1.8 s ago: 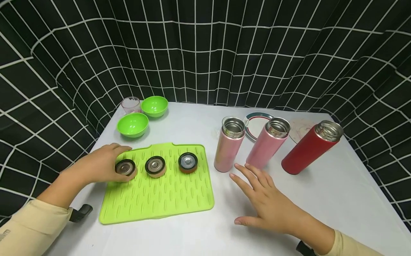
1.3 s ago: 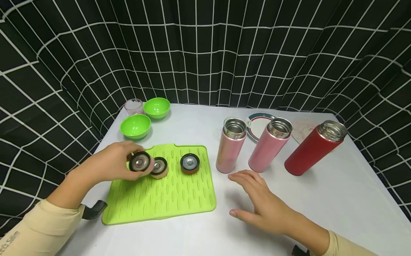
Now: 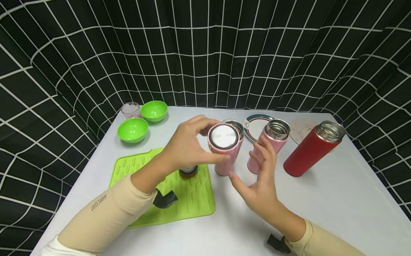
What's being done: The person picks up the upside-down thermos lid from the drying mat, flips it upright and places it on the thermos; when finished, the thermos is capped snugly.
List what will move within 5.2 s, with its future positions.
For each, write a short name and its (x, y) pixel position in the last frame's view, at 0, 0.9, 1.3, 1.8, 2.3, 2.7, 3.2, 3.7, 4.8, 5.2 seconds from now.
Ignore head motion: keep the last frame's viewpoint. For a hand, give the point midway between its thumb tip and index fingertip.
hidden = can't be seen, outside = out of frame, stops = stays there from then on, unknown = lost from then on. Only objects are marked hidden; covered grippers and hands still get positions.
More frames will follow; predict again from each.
pink thermos lid with steel top: (223, 139) (233, 128) stops
left hand: (231, 144) (239, 128) stops
right hand: (243, 157) (225, 154) (226, 154) (226, 154) (225, 155) stops

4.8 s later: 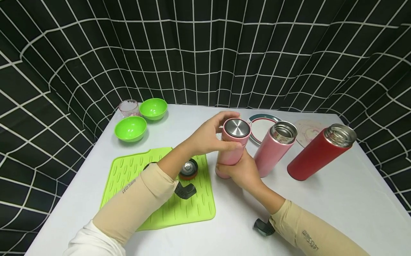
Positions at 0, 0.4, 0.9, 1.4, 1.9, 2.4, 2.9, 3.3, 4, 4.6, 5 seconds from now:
pink thermos lid with steel top: (152, 167) (152, 167) (152, 167) (152, 167) (152, 167) (152, 167) (152, 172) (154, 170) (207, 201) (222, 189) (221, 194)
left hand: (244, 131) (242, 129) (244, 131) (247, 133) (246, 134) (210, 143) (162, 170) (162, 170) (217, 202) (222, 184) (230, 198)
right hand: (227, 157) (227, 160) (227, 160) (226, 161) (227, 157) (240, 173) (231, 199) (230, 202) (215, 200) (230, 189) (230, 199)

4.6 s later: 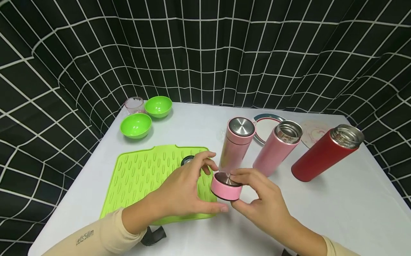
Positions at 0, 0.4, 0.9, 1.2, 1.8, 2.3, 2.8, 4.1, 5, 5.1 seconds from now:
pink thermos lid with steel top: (227, 186) (225, 191) (214, 179) (213, 173) (253, 171) (260, 180) stops
pink thermos body: (277, 148) (277, 148) (277, 148) (277, 149) (248, 203) (245, 200) stops
left hand: (226, 182) (233, 197) (223, 184) (222, 179) (257, 179) (262, 185) (263, 183) (266, 186) stops
right hand: (233, 188) (234, 197) (283, 158) (270, 154) (238, 203) (236, 209) stops

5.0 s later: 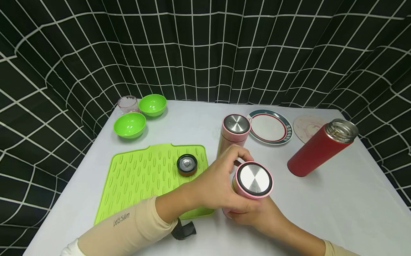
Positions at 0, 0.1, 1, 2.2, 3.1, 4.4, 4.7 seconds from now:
pink thermos lid with steel top: (254, 181) (253, 181) (254, 181) (254, 179) (257, 181) (288, 127) (288, 127)
pink thermos body: (240, 198) (240, 199) (240, 198) (242, 197) (244, 197) (272, 149) (272, 149)
left hand: (262, 184) (261, 185) (263, 186) (263, 185) (247, 181) (192, 166) (190, 167)
right hand: (234, 205) (233, 207) (234, 206) (234, 205) (237, 206) (273, 156) (281, 171)

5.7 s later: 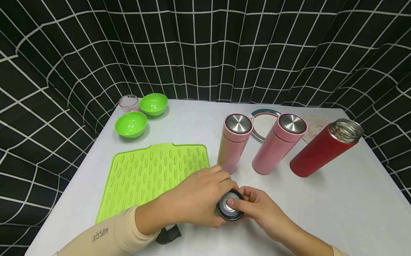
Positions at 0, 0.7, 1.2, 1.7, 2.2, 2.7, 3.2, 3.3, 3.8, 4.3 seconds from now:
red thermos lid with steel top: (230, 206) (230, 205) (212, 187) (204, 174) (236, 168) (266, 184) stops
red thermos body: (325, 148) (325, 148) (325, 148) (323, 154) (262, 195) (250, 200) stops
left hand: (234, 207) (239, 209) (222, 190) (213, 178) (246, 173) (273, 186) (271, 186) (271, 185) (273, 188) (270, 186)
right hand: (234, 201) (240, 213) unknown

